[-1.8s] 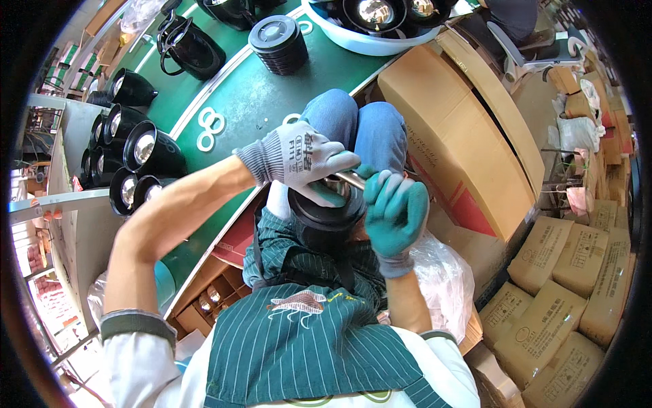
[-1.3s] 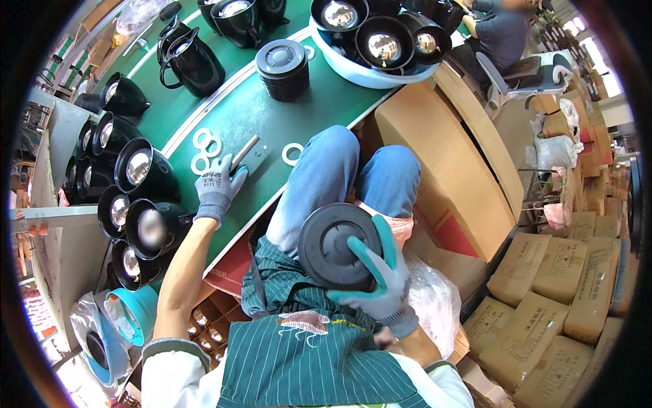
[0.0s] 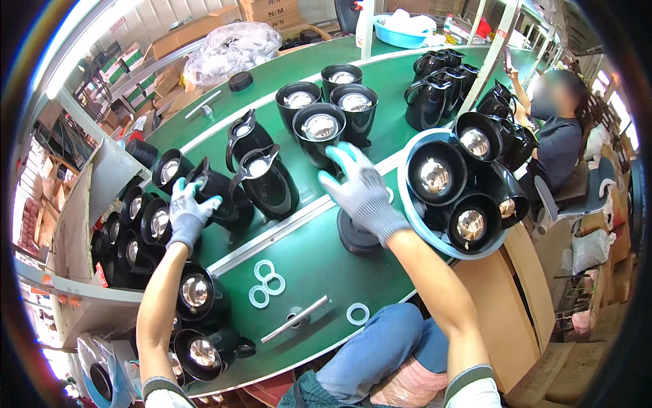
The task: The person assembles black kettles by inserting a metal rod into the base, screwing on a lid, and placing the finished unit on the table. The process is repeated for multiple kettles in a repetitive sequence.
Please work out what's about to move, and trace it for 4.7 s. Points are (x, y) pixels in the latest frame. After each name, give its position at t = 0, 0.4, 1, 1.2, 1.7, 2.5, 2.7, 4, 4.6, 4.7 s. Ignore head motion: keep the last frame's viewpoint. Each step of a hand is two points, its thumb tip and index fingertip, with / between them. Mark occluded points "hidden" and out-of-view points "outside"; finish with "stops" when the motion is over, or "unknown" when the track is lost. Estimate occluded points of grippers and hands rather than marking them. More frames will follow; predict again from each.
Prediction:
black kettle: (320, 134) (337, 134) (320, 329) (294, 334) (307, 335) (375, 381) (379, 394) (354, 361) (382, 389) (394, 382)
round black base lid: (357, 226) (357, 226) (357, 226) (357, 226) (352, 293) (443, 392) outside (421, 372) outside (456, 387)
left hand: (218, 202)/(197, 184) (224, 247)/(204, 201) (292, 337)/(299, 316) (302, 348)/(303, 326) (312, 356)/(312, 330) (338, 365)/(345, 344) (332, 371)/(346, 349) (328, 368)/(335, 348) (354, 376)/(357, 352) (380, 394)/(391, 369)
right hand: (324, 179)/(335, 149) (338, 157)/(343, 138) (367, 384)/(375, 367) (355, 365)/(352, 329) (347, 343)/(355, 258) outside/(444, 366) outside/(464, 391) outside/(450, 382) outside/(449, 370) (461, 378)/(452, 356)

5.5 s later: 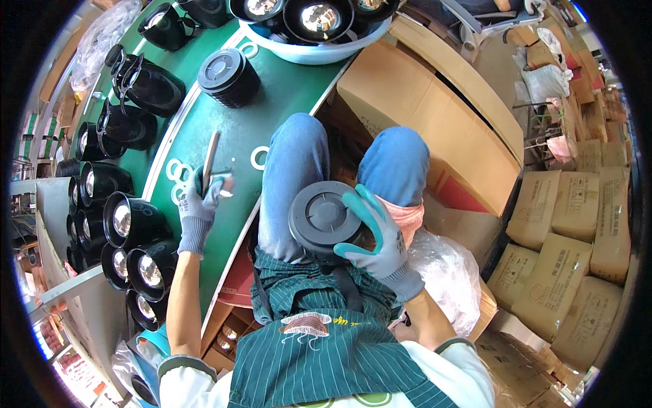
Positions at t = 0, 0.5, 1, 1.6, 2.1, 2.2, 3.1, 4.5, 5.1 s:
metal T-handle wrench: (210, 173) (330, 209) (313, 216) (332, 196) (315, 210) (325, 211) (273, 135) (192, 170) (192, 170)
black kettle: (326, 230) (321, 236) (321, 236) (321, 236) (321, 236) (321, 236) (321, 236) (182, 27) (184, 27)
black kettle: (207, 9) (207, 9) (207, 9) (207, 9) (207, 9) (207, 9) (207, 9) (207, 9) outside
round black base lid: (325, 215) (322, 239) (317, 238) (317, 210) (309, 221) (316, 221) (328, 231) hidden hidden
left hand: (221, 182)/(208, 172) (305, 232)/(320, 191) (309, 144)/(336, 158) (417, 167)/(408, 192) (388, 151)/(394, 151) (398, 157)/(402, 178) (200, 88)/(239, 89) (176, 39)/(172, 19) outside
right hand: (336, 252)/(350, 198) (421, 185)/(367, 149) (363, 283)/(360, 273) (294, 299)/(293, 272) (267, 308)/(297, 287) (277, 308)/(303, 291) (360, 256)/(387, 191) (295, 120)/(272, 126) (323, 136)/(301, 140)

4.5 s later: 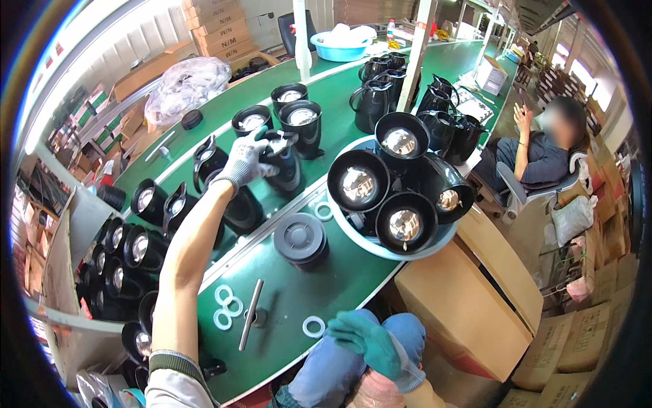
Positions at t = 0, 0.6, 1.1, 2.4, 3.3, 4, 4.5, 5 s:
black kettle: (302, 125) (305, 109) (299, 261) (290, 362) (301, 372) (322, 383) (325, 385) (312, 391)
round black base lid: (298, 237) (298, 237) (298, 237) (298, 237) (323, 393) outside outside outside
left hand: (271, 170)/(271, 144) (301, 115)/(306, 109) (224, 310)/(225, 267) (273, 354)/(281, 346) (286, 361)/(300, 350) (281, 357)/(286, 341) (278, 361)/(285, 351) (273, 366)/(289, 351)
right hand: (364, 327)/(342, 317) (383, 346)/(360, 331) (366, 335)/(379, 289) (300, 297)/(303, 249) outside/(303, 382) outside/(407, 377) outside/(411, 370) outside/(385, 369)

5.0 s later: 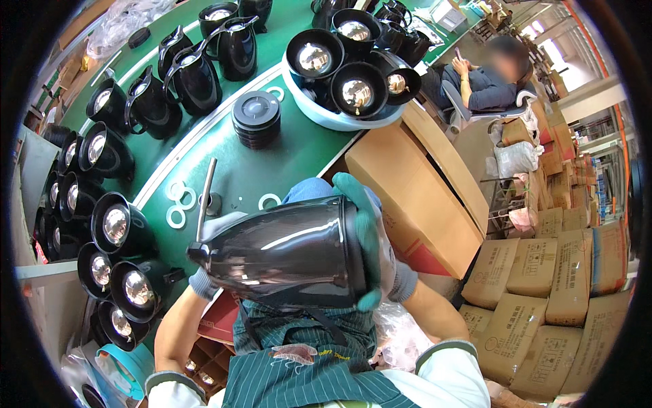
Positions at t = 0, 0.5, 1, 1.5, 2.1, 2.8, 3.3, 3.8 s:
metal T-handle wrench: (207, 200) (207, 200) (207, 200) (207, 200) (207, 200) (232, 192) (338, 250) (353, 269)
black kettle: (282, 255) (301, 259) (376, 250) (415, 270) (361, 266) (336, 261) (344, 282) (344, 282)
round black base lid: (356, 250) (380, 248) (407, 234) hidden hidden (331, 252) (334, 276) (342, 281)
left hand: (234, 240)/(247, 224) (244, 235)/(240, 217) (344, 261)/(364, 197) (374, 325)/(397, 221) (260, 252)/(256, 227) (243, 219)/(225, 189) (309, 278)/(314, 234) (350, 282)/(341, 233)
right hand: (368, 291)/(364, 183) (376, 297)/(382, 201) (379, 241)/(385, 199) (390, 256)/(380, 207) (370, 281)/(360, 230) (372, 222)/(359, 202) (381, 233)/(359, 210) (393, 224)/(379, 257)

